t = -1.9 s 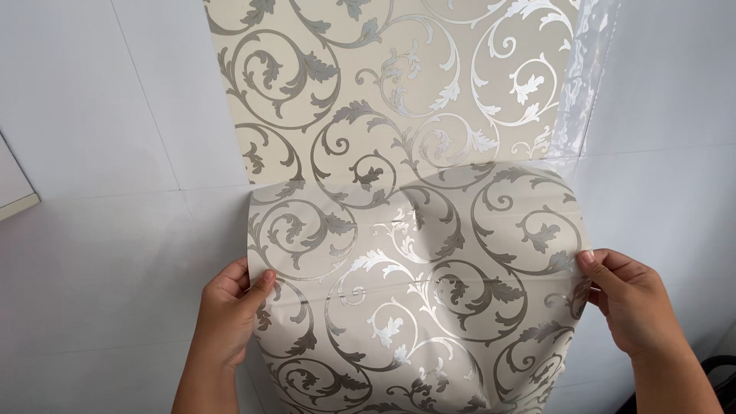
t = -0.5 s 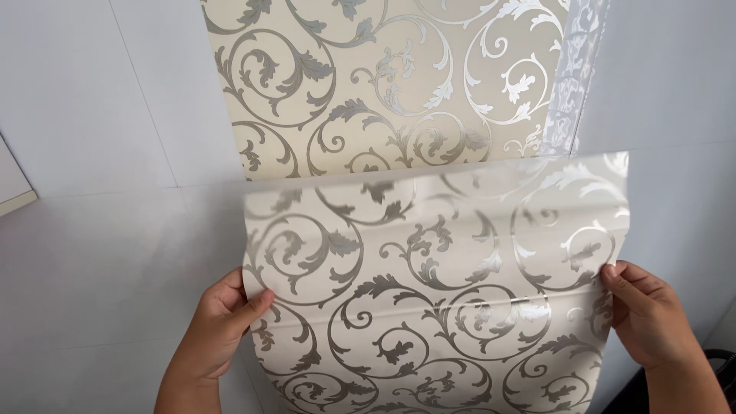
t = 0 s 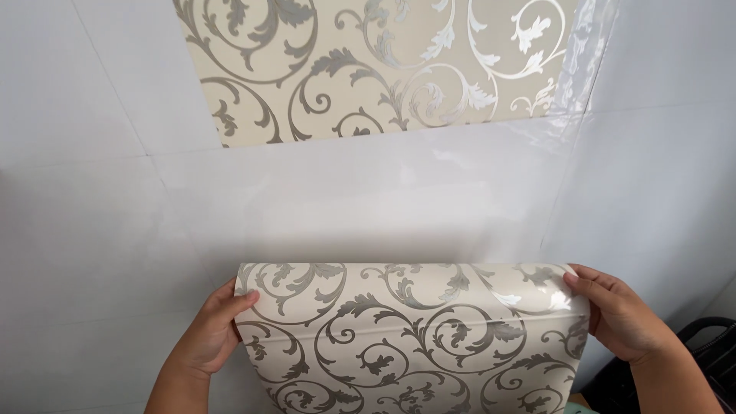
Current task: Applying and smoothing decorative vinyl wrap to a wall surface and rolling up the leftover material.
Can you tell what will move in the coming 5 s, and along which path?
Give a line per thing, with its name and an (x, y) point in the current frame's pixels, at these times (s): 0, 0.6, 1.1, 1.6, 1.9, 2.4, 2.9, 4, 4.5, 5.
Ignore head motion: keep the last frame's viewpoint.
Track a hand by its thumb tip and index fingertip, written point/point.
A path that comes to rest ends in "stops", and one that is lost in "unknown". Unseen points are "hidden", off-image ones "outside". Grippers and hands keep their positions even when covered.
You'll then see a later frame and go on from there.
cream vinyl wrap sheet with silver scroll pattern: (412, 339) (406, 346) (407, 350) (402, 350) (400, 349) (399, 342) (400, 357) (399, 291) (409, 288) (395, 287)
left hand: (252, 297)/(268, 278) (266, 314)/(267, 287) (265, 303)/(270, 283) (269, 309)/(266, 273) (268, 320)/(262, 274) (267, 327)/(255, 262) (278, 314)/(268, 268) (291, 238)/(245, 208) (335, 250)/(317, 230) (362, 257)/(317, 225)
right hand: (571, 277)/(551, 274) (557, 295)/(542, 280) (562, 278)/(548, 285) (551, 290)/(536, 276) (562, 285)/(547, 266) (547, 306)/(551, 235) (537, 287)/(546, 244) (531, 225)/(574, 183) (528, 212)/(555, 211) (363, 292)/(361, 253)

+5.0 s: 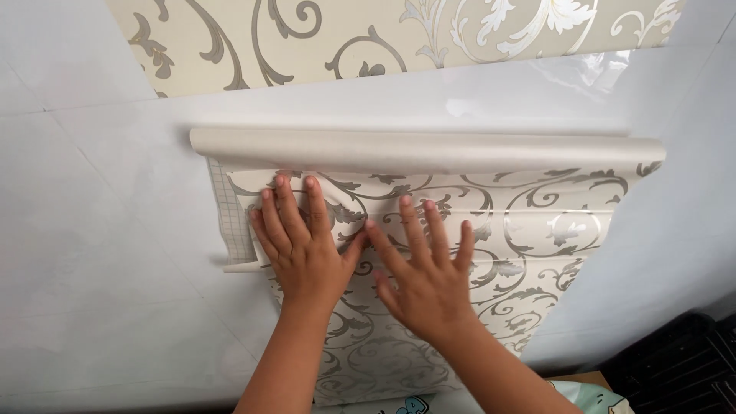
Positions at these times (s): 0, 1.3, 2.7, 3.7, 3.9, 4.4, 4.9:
cream vinyl wrap sheet with silver scroll pattern: (414, 262) (408, 267) (406, 271) (407, 267) (408, 266) (409, 269) (396, 272)
left hand: (371, 220)/(312, 180) (376, 228)/(307, 182) (370, 228)/(306, 180) (368, 228)/(303, 179) (368, 226)/(302, 177) (379, 233)/(339, 181) (391, 241)/(383, 184)
right hand: (373, 266)/(370, 219) (410, 259)/(410, 213) (506, 254)/(506, 209) (571, 243)/(580, 203) (584, 226)/(597, 206) (460, 229)/(483, 177) (388, 252)/(408, 191)

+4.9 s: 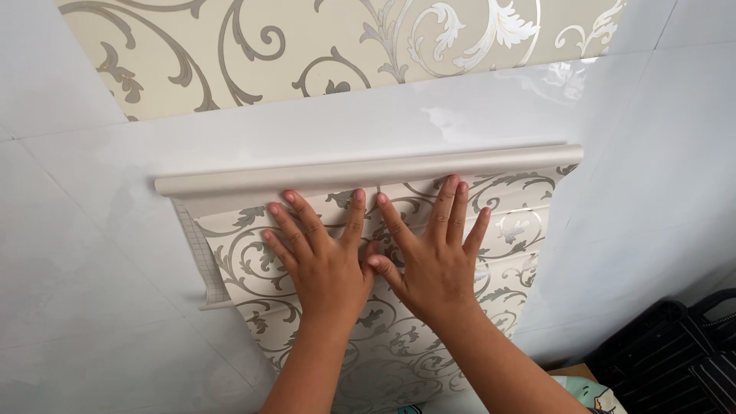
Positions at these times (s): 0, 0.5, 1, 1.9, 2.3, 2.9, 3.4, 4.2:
cream vinyl wrap sheet with silver scroll pattern: (379, 276) (387, 275) (382, 274) (389, 280) (397, 279) (393, 283) (394, 285) (389, 292)
left hand: (374, 247)/(361, 192) (378, 244)/(358, 190) (372, 245)/(353, 188) (275, 238)/(220, 201) (354, 276)/(275, 248) (308, 243)/(264, 198) (327, 243)/(269, 204) (258, 229)/(246, 205)
right hand: (369, 257)/(385, 196) (454, 220)/(476, 164) (542, 196)/(583, 155) (437, 242)/(447, 185) (438, 239)/(450, 183) (439, 241)/(447, 187) (436, 247)/(442, 191) (515, 198)/(560, 190)

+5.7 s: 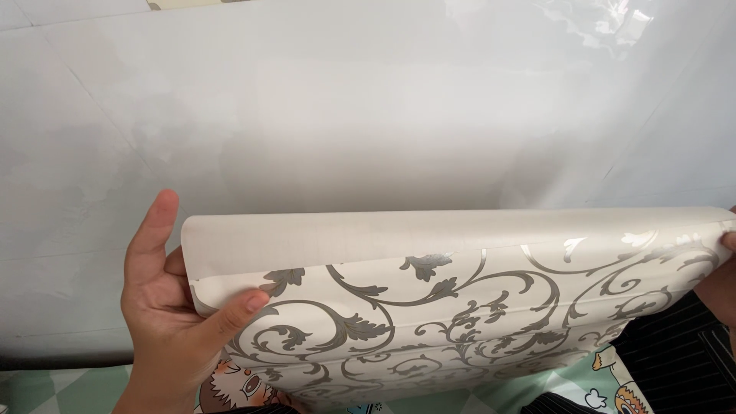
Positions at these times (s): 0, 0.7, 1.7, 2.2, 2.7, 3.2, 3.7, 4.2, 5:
cream vinyl wrap sheet with silver scroll pattern: (443, 305) (386, 305) (412, 309) (412, 316) (438, 310) (468, 303) (484, 395) (531, 309) (594, 306)
left hand: (258, 305)/(169, 200) (175, 249)/(102, 176) (314, 255)/(280, 168) (360, 269)/(316, 169) (327, 248)/(273, 163) (344, 286)/(311, 214) (443, 328)/(376, 201) (342, 325)/(349, 286) (442, 269)/(444, 243)
right hand: (719, 244)/(718, 229) (616, 223)/(627, 212) (555, 215)/(576, 172) (436, 291)/(435, 197) (478, 258)/(487, 245) (521, 250)/(537, 231) (461, 349)/(390, 239) (621, 208)/(630, 181) (451, 273)/(447, 261)

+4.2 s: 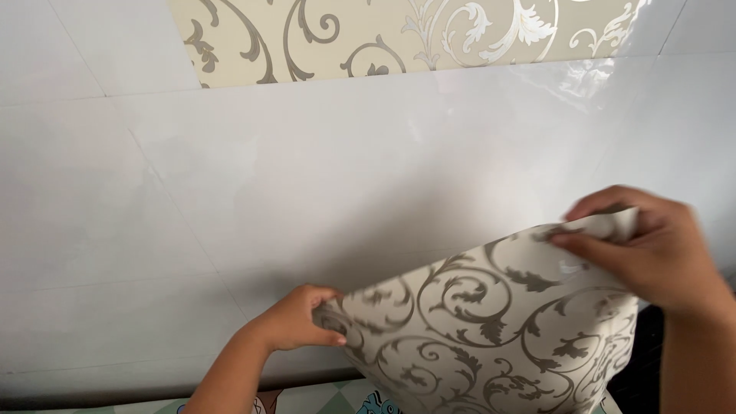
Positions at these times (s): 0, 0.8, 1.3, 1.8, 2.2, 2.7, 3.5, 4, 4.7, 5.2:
cream vinyl wrap sheet with silver scroll pattern: (500, 328) (535, 314) (550, 242) (449, 217) (453, 278) (441, 284) (438, 293) (421, 291) (418, 236) (419, 206)
left hand: (340, 345)/(348, 312) (418, 284)/(418, 262) (341, 269)/(354, 297) (242, 228)/(237, 180) (209, 233)/(230, 238) (242, 226)/(253, 201) (251, 224)/(261, 216) (248, 267)/(241, 183) (246, 158)/(215, 107) (268, 148)/(283, 136)
right hand: (564, 241)/(568, 220) (429, 292)/(426, 282) (722, 186)/(707, 153) (637, 214)/(632, 195) outside/(622, 200) (672, 248)/(594, 224) (673, 234)/(607, 211) (623, 209)/(582, 221) (624, 141)/(618, 132) (558, 124)/(583, 118)

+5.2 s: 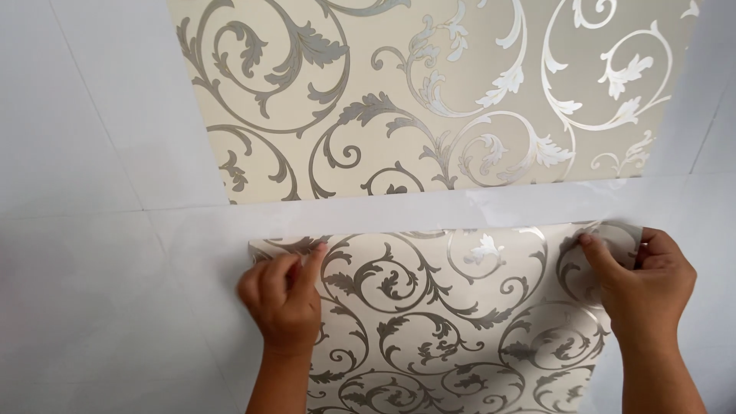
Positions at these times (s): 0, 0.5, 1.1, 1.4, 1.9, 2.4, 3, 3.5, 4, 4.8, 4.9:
cream vinyl wrap sheet with silver scroll pattern: (449, 322) (442, 323) (444, 311) (445, 314) (443, 312) (448, 310) stops
left hand: (298, 255)/(314, 246) (381, 291)/(336, 255) (379, 291)/(343, 233) (376, 292)/(343, 232) (364, 293)/(314, 229) (346, 296)/(291, 224) (339, 291)/(266, 224) (340, 292)/(265, 225) (341, 295)/(269, 227) (344, 296)/(275, 232) (343, 296)/(275, 232)
right hand: (592, 239)/(618, 234) (506, 277)/(522, 248) (480, 283)/(520, 226) (481, 284)/(517, 224) (493, 280)/(549, 224) (501, 295)/(558, 222) (527, 288)/(602, 216) (529, 295)/(601, 223) (527, 298)/(593, 233) stops

